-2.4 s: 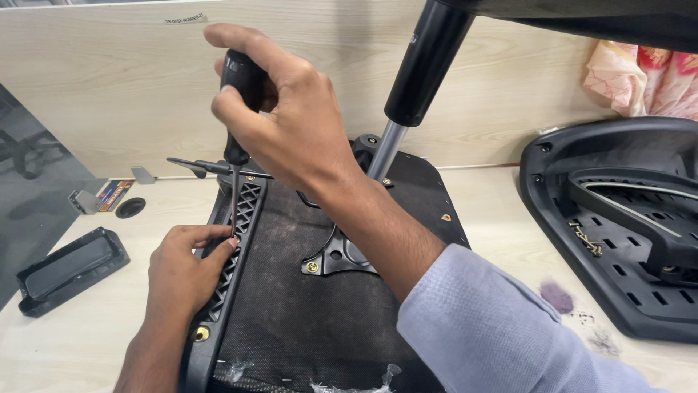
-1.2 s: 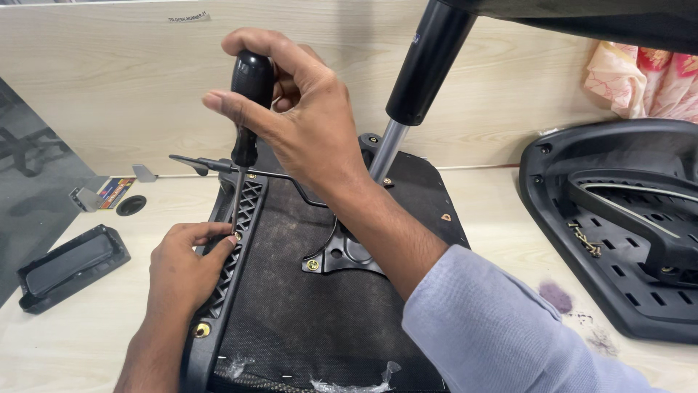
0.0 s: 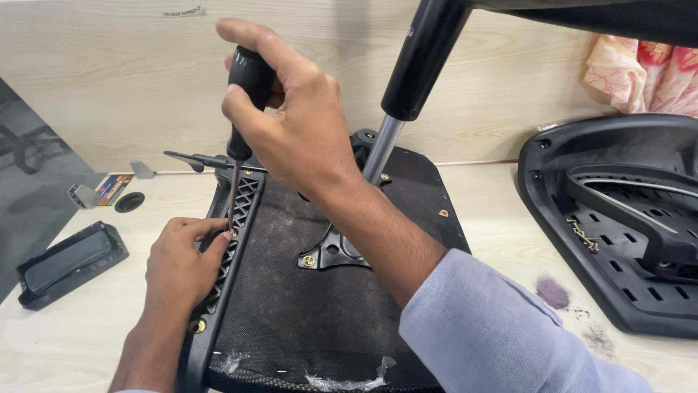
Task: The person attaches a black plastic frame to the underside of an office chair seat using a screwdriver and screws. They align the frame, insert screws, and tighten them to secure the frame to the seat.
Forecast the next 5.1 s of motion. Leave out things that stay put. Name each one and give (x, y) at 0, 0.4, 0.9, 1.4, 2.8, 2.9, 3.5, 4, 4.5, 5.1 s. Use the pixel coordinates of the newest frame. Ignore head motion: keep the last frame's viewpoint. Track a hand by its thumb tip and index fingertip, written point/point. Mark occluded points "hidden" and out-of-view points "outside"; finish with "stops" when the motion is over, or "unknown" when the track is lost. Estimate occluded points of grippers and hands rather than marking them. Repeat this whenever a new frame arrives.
black-handled screwdriver: (242, 127) (246, 127) (246, 135) (248, 134) (241, 137) (240, 139) (250, 142) (247, 133) (241, 129) (237, 132)
right hand: (226, 83)/(225, 27) (227, 86)/(239, 37) (225, 91)/(243, 43) (228, 97)/(241, 48) (226, 108)/(235, 58) (216, 108)/(232, 55) (210, 106)/(227, 58) (223, 111)/(232, 41) (226, 102)/(233, 50) (219, 92)/(230, 49)

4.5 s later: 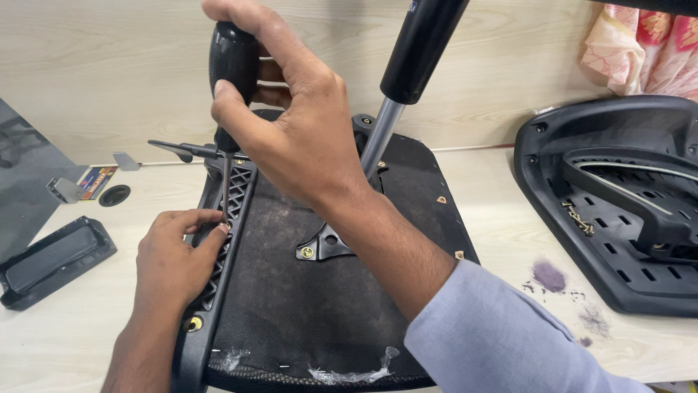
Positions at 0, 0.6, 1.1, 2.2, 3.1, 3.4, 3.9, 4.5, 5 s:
black-handled screwdriver: (229, 118) (226, 121) (226, 122) (246, 114) (248, 115) (257, 126) (249, 127) (242, 132) (244, 139)
left hand: (223, 231)/(220, 220) (231, 233)/(218, 233) (229, 229)/(220, 222) (226, 228)/(218, 220) (230, 227)/(219, 218) (229, 226)/(222, 219) (227, 229)/(219, 220) (220, 229)/(215, 218) (231, 230)/(211, 235)
right hand: (212, 88)/(218, 28) (204, 76)/(214, 27) (203, 77)/(218, 25) (234, 71)/(240, 6) (227, 85)/(243, 27) (242, 76)/(261, 27) (244, 92)/(263, 23) (243, 95)/(250, 22) (221, 92)/(238, 53)

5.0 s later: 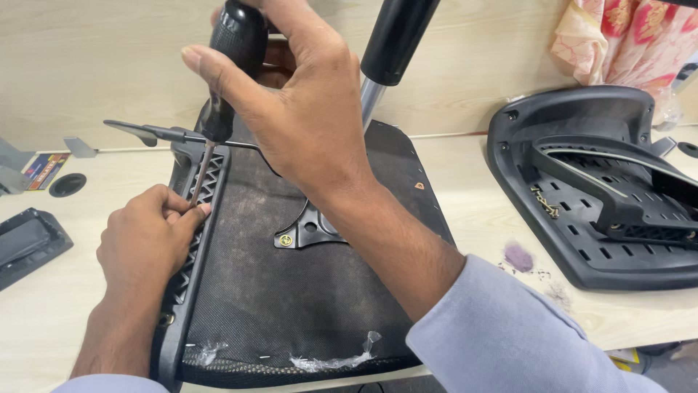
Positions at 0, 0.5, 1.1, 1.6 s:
black-handled screwdriver: (221, 109) (207, 110) (272, 145) (322, 165)
left hand: (207, 215)/(186, 220) (202, 211)/(193, 204) (209, 206)/(188, 208) (203, 213)/(199, 188)
right hand: (195, 55)/(213, 12) (207, 71)/(201, 30) (278, 115)/(300, 95) (353, 131)/(361, 137)

